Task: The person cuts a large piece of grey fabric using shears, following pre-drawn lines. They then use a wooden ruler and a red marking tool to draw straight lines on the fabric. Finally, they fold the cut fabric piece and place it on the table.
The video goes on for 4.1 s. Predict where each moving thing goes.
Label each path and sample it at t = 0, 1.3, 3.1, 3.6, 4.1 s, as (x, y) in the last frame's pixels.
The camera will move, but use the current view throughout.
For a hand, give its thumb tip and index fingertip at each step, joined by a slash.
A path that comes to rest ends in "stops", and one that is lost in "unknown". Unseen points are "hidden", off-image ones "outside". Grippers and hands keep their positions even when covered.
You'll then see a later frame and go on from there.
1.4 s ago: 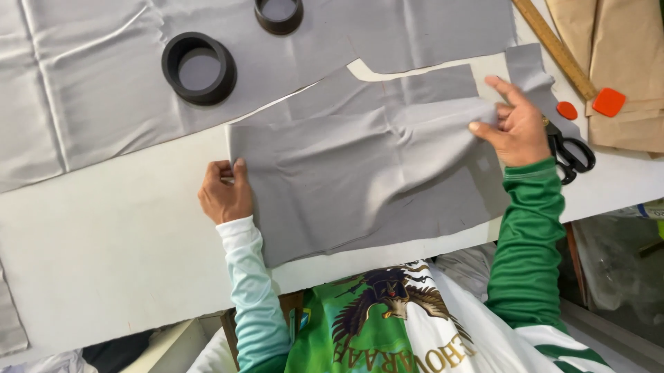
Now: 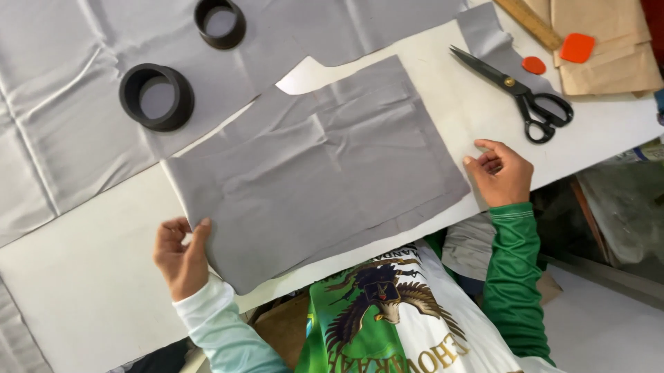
cut grey fabric panel: (316, 171) (338, 167) outside hidden hidden
left hand: (207, 220)/(191, 223) (325, 212)/(313, 210) (512, 127)/(516, 120) (579, 157)/(572, 156) (547, 164)/(542, 158)
right hand: (468, 161)/(478, 144) (323, 254)/(331, 201) outside unknown

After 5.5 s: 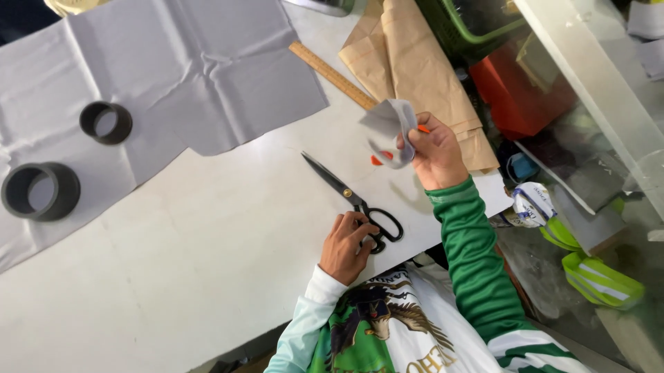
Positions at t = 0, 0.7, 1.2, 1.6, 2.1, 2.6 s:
black tailor's shears: (355, 200) (360, 195) (357, 191) (357, 178) (382, 138) (396, 102)
left hand: (371, 240)/(375, 232) (377, 236)/(379, 227) (375, 233)/(377, 224) (356, 218)/(354, 211) (326, 215)/(324, 215) (324, 216)/(324, 216)

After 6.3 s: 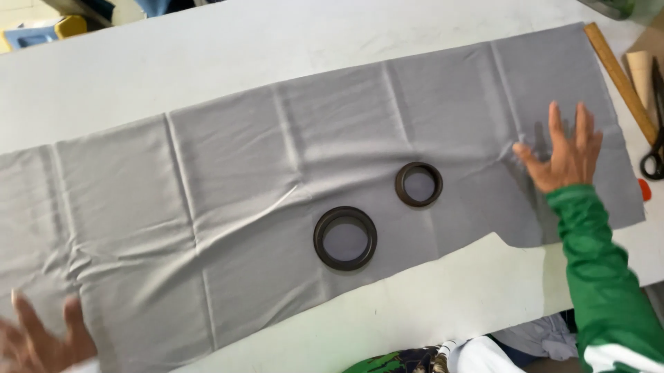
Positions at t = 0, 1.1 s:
right hand: (517, 149)/(552, 108) (501, 76)/(525, 40)

